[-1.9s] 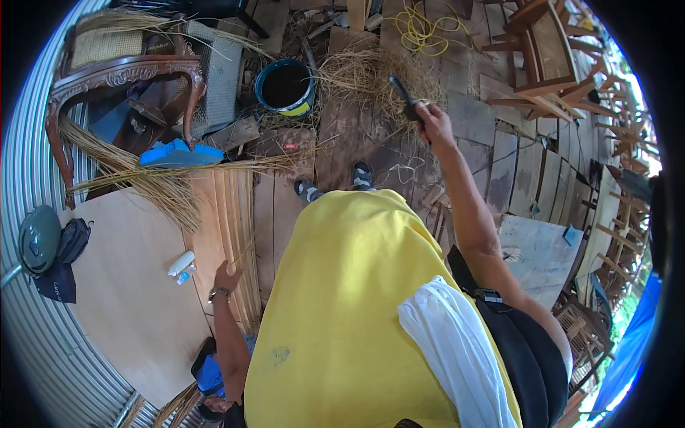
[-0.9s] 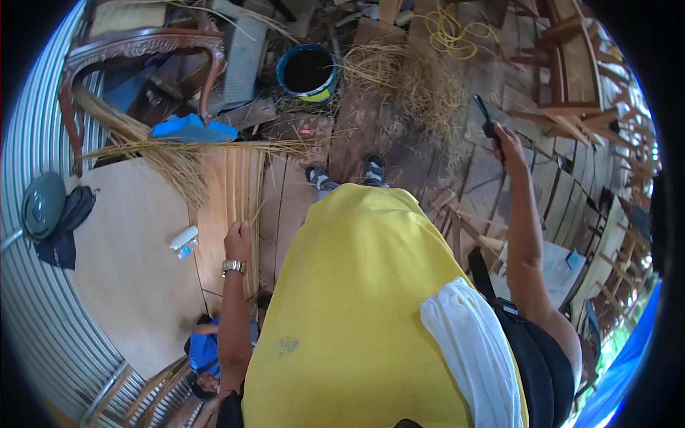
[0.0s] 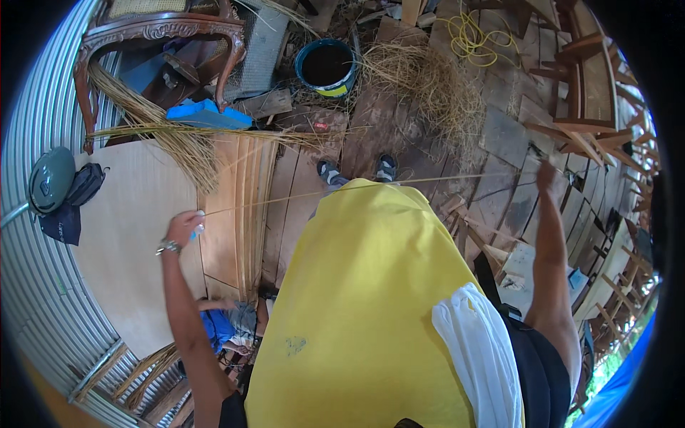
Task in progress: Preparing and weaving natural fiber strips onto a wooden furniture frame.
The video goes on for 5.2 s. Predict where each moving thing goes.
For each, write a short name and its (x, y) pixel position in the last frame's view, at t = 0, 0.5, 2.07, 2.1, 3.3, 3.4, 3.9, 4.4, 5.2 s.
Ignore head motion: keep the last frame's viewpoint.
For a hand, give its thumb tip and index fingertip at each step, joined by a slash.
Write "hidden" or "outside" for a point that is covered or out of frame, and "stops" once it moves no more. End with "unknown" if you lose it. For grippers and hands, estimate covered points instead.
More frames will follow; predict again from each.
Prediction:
dark-handled knife: (541, 158) (554, 129) (317, 322) (314, 325) hidden hidden hidden hidden hidden
thin rattan strip: (364, 185) (333, 152) (557, 338) (543, 346) (489, 404) (483, 407) (483, 405) hidden hidden
bundle of rattan strips: hidden hidden (468, 401) (468, 401) (468, 401) (468, 401) (468, 401) (469, 391) (466, 385)
left hand: (199, 220)/(197, 220) (144, 189)/(144, 202) (619, 355)/(619, 366) (609, 367)/(611, 375) outside outside outside outside (460, 409)/(461, 402)
right hand: (541, 160)/(544, 160) (554, 138)/(556, 144) (316, 328)/(310, 328) (315, 330)/(309, 329) (298, 274)/(292, 265) (299, 269)/(293, 260) (300, 259)/(294, 249) unknown

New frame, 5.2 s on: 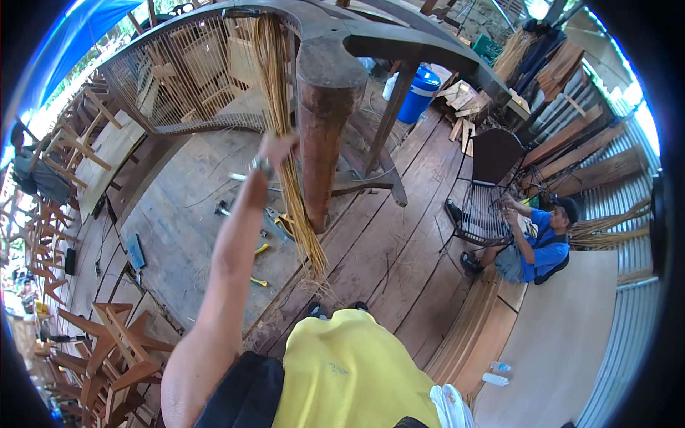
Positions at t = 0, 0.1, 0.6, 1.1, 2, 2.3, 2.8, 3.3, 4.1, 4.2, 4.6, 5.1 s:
dark-handled knife: hidden hidden (443, 329) (437, 314) (393, 372) (374, 393) (369, 387) (362, 393) (371, 388) (374, 384) (380, 377) (369, 384)
bundle of rattan strips: (284, 150) (274, 140) (306, 155) (288, 187) stops
left hand: (295, 128)/(294, 140) (297, 175)/(296, 184) (330, 246)/(328, 252) (329, 295)/(301, 288) (373, 366)/(368, 361) (357, 399)/(357, 396) outside (373, 388)/(358, 390) (378, 387)/(368, 390) (380, 384)/(370, 387) (387, 379)/(379, 382) (386, 396)/(376, 402)
right hand: (420, 365)/(422, 372) (423, 364)/(425, 371) (445, 331)/(448, 337) (443, 313)/(449, 316) (379, 369)/(350, 376) (380, 389)/(352, 399) (372, 384)/(362, 378) (365, 392)/(366, 384) (375, 387)/(370, 379) (377, 383)/(373, 375) (384, 376)/(383, 372) (368, 380)/(365, 372)

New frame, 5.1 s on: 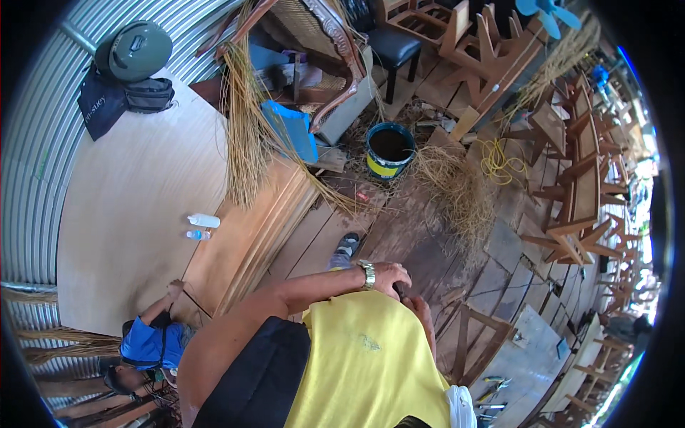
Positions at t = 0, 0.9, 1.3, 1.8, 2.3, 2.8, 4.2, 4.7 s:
dark-handled knife: (400, 290) (400, 250) (400, 228) (413, 316) (434, 277) (481, 302) (440, 275) (518, 323)
thin rattan strip: hidden (256, 65) (308, 167) (395, 218) (397, 290) (407, 268) (429, 276) (413, 282)
left hand: (398, 296)/(406, 284) (281, 86)/(277, 87) (375, 250)/(378, 250) (345, 282)/(340, 281) (391, 281)/(386, 277) (326, 211)/(314, 209) (405, 293)/(412, 281) (274, 212)/(265, 212)
right hand: (405, 301)/(405, 305) (432, 321)/(434, 331) (412, 237)/(416, 243) (419, 312)/(423, 311) (438, 288)/(434, 295) (482, 308)/(475, 312) (443, 284)/(435, 285) (516, 324)/(510, 323)

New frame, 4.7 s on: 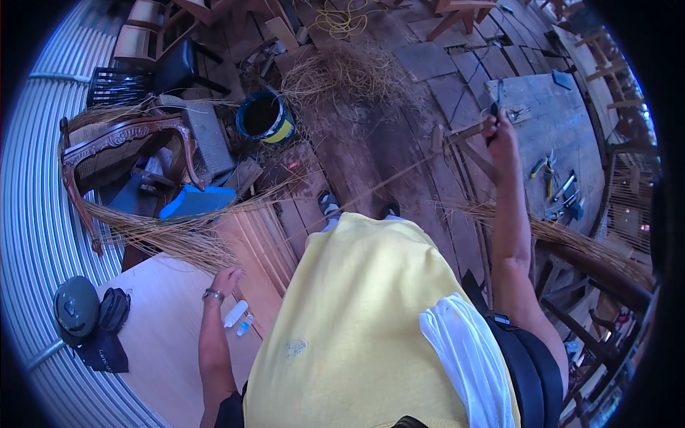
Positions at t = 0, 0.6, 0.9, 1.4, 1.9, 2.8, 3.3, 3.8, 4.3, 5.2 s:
dark-handled knife: (497, 107) (347, 167) (411, 147) (420, 158) (359, 176) (348, 178) (336, 180) (372, 132) (345, 154) (343, 173)
thin rattan strip: (369, 190) (373, 178) (355, 185) (336, 167) (361, 133) (345, 172) (356, 170) (398, 108) (344, 187) (355, 173)
left hand: (241, 269)/(239, 274) (348, 195)/(347, 196) (285, 206)/(285, 208) (238, 206)/(241, 208) (365, 121)/(365, 120) (338, 159)/(331, 165) (351, 193)/(343, 202) (283, 276)/(272, 269) (325, 217)/(325, 224) (344, 185)/(345, 199)
right hand: (497, 109)/(491, 115) (362, 166)/(368, 170) (418, 151)/(420, 159) (432, 157)/(437, 160) (375, 182)/(379, 188) (354, 179)/(356, 186) (351, 175)/(356, 184) (382, 129)/(385, 138) (358, 152)/(362, 161) (354, 165)/(358, 174)

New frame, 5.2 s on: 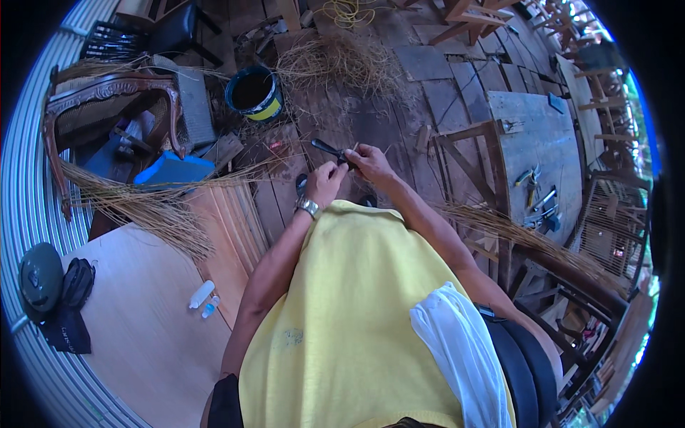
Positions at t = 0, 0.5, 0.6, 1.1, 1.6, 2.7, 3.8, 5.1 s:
dark-handled knife: (337, 154) (401, 102) (382, 115) (332, 160) (417, 80) (428, 136) (410, 160) (376, 180)
thin rattan strip: (351, 155) (397, 141) (366, 157) (366, 132) (325, 177) (381, 152) (380, 182) (379, 157)
left hand: (340, 165)/(337, 180) (244, 278)/(232, 269) (263, 254)/(243, 243) (337, 168)/(331, 180) (202, 309)/(204, 313) (300, 209)/(303, 217) (254, 243)/(250, 247) (374, 150)/(373, 142)
right hand: (351, 148)/(353, 157) (410, 102)/(412, 113) (391, 115)/(392, 126) (344, 156)/(348, 164) (423, 79)/(423, 90) (415, 138)/(413, 148) (418, 162)/(418, 165) (388, 195)/(396, 162)

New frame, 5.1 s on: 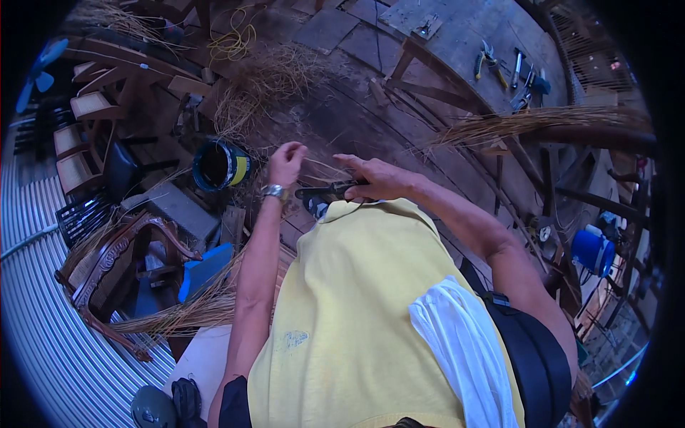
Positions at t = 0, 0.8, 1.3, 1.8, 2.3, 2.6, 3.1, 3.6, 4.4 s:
dark-handled knife: (332, 190) (322, 185) (342, 154) (338, 86) (313, 152) (377, 91) (358, 131) (340, 120) (374, 115)
thin rattan strip: (324, 166) (277, 189) (330, 215) (327, 177) (311, 208) (316, 217) (187, 217) (332, 218) (281, 169)
left hand: (319, 160)/(315, 153) (234, 149)/(214, 152) (303, 263)/(306, 264) (281, 309)/(282, 311) (285, 269)/(287, 276) (253, 328)/(255, 337) (191, 250)/(179, 250) (319, 217)/(318, 210) (281, 297)/(285, 302)
right hand: (350, 196)/(339, 159) (339, 192)/(332, 163) (355, 155)/(351, 148) (346, 94)/(357, 90) (326, 148)/(330, 154) (380, 90)/(382, 97) (364, 127)/(364, 138) (349, 115)/(342, 125) (375, 114)/(382, 114)

